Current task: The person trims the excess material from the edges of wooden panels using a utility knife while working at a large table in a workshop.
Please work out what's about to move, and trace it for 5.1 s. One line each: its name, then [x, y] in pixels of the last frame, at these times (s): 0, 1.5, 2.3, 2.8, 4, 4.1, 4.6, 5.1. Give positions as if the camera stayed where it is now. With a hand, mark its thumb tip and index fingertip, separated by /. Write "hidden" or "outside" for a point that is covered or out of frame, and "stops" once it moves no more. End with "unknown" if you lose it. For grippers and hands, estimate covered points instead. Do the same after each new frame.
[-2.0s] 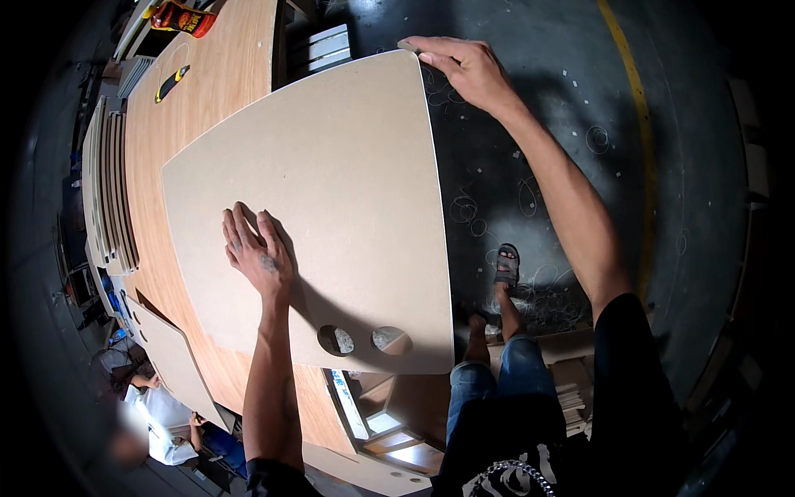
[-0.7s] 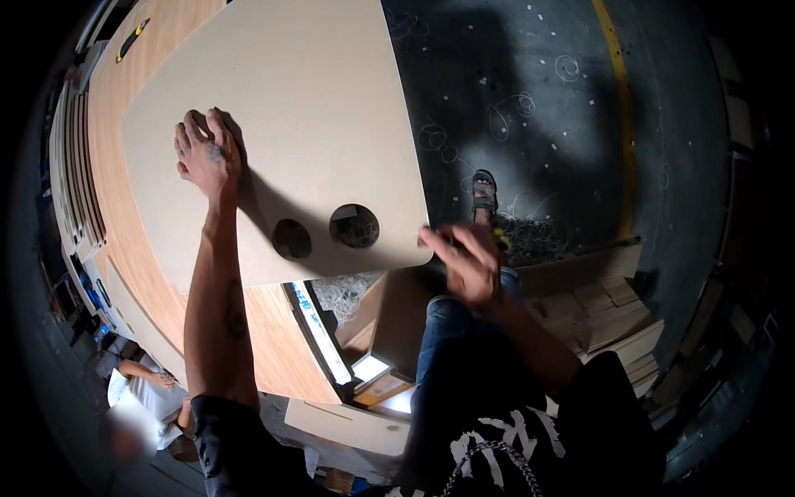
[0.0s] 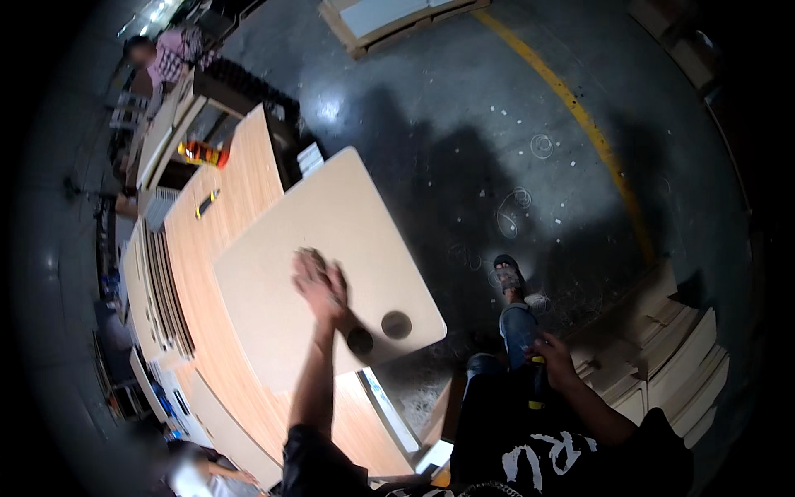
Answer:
beige wooden panel with two round holes: [325, 263] [325, 279] [324, 263] hidden [337, 275] [330, 274] [324, 259] [325, 258]
yellow and black utility knife: [537, 378] [503, 254] [436, 217] [370, 105] [498, 383] [478, 342] [372, 144] [343, 123]
left hand: [339, 271]/[313, 256] [355, 403]/[365, 407] [306, 279]/[284, 280] unknown
right hand: [535, 341]/[531, 334] [470, 239]/[476, 243] [409, 183]/[403, 183] [338, 125]/[327, 129] [474, 399]/[455, 398] [470, 357]/[454, 348] [347, 128]/[339, 119] [344, 126]/[336, 119]

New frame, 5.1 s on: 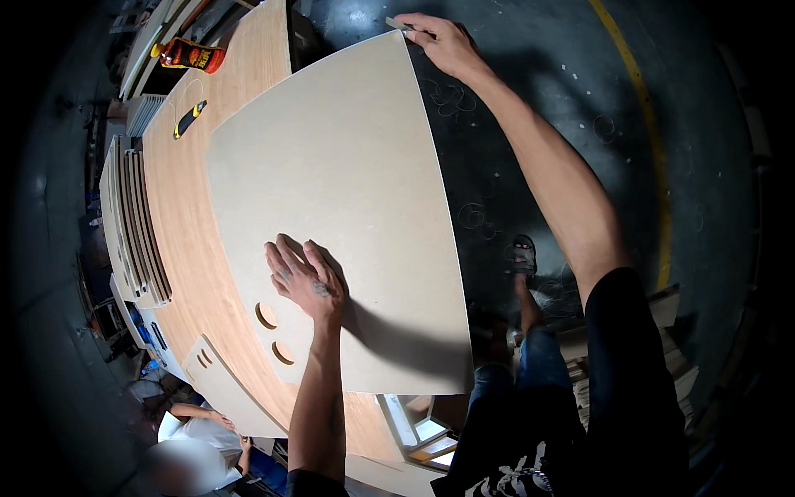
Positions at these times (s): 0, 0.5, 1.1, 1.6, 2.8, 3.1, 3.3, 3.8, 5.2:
beige wooden panel with two round holes: [344, 217] [343, 229] [355, 237] [351, 246] [325, 247] [313, 235] [337, 243] [332, 230] [316, 288]
yellow and black utility knife: [407, 27] [464, 113] [499, 240] [513, 333] [589, 371] [572, 289] [572, 257] [481, 113] [541, 367]
left hand: [308, 246]/[278, 240] [307, 242]/[278, 236] [308, 236]/[281, 229] [307, 231]/[278, 225] [457, 306]/[453, 275] [451, 290]/[450, 266] [457, 295]/[451, 261] [463, 265]/[441, 230] [279, 335]/[283, 326]
right hand: [409, 32]/[398, 20] [441, 119]/[423, 105] [470, 228]/[457, 214] [481, 347]/[463, 345] [602, 346]/[587, 343] [574, 262]/[573, 271] [558, 220]/[555, 222] [436, 77]/[436, 91] [526, 333]/[525, 326]

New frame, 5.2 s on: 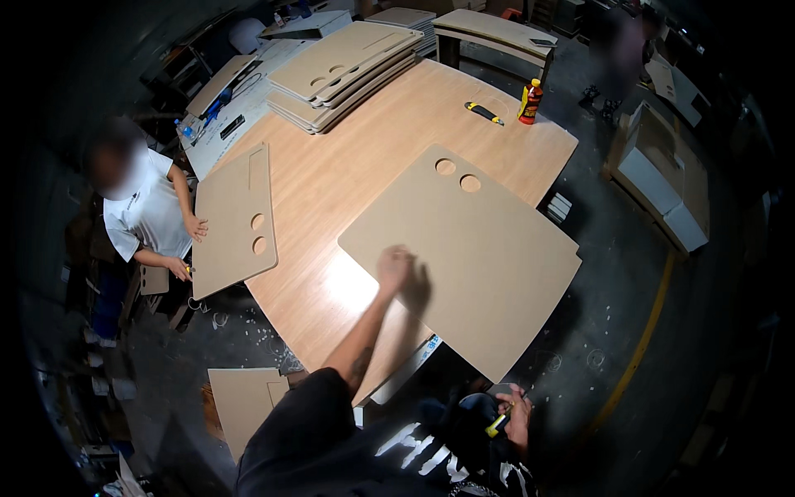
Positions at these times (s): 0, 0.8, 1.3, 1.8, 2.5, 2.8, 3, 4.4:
beige wooden panel with two round holes: [462, 258] [465, 255] [466, 252] [464, 254] [464, 255] [464, 255] [464, 257] [479, 267]
yellow and black utility knife: [501, 420] [547, 398] [578, 381] [572, 375] [564, 362] [560, 356] [571, 308] [547, 367]
left hand: [403, 250]/[402, 249] [485, 243]/[469, 222] stops
right hand: [517, 388]/[512, 388] [567, 390]/[560, 381] [578, 361]/[579, 351] [569, 351]/[574, 345] [549, 384]/[545, 394] [573, 328]/[578, 321] [580, 291]/[582, 282] [527, 358]/[520, 342]

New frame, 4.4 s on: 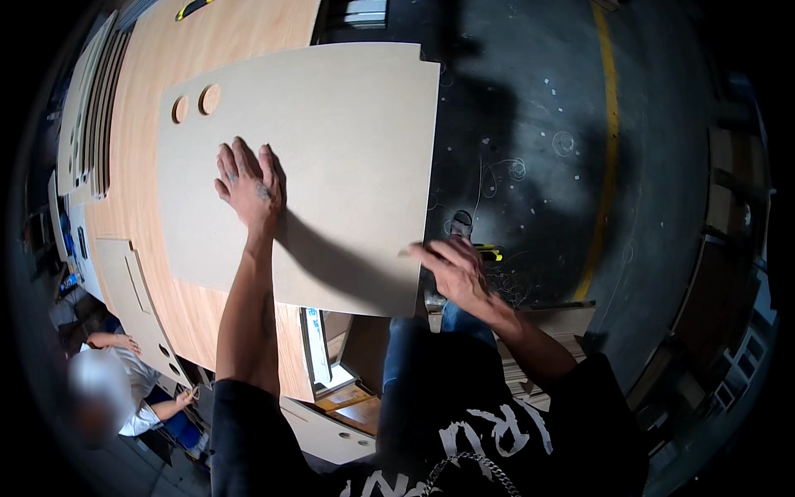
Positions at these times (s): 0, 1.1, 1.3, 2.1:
beige wooden panel with two round holes: [302, 171] [281, 194] [293, 172] [277, 181]
yellow and black utility knife: [476, 252] [449, 340] [452, 329] [462, 283]
left hand: [263, 152]/[233, 142] [257, 159]/[227, 150] [277, 138]/[245, 129] [277, 140]/[246, 133]
right hand: [440, 251]/[412, 242] [421, 358]/[407, 351] [441, 337]/[440, 325] [459, 279]/[458, 264]

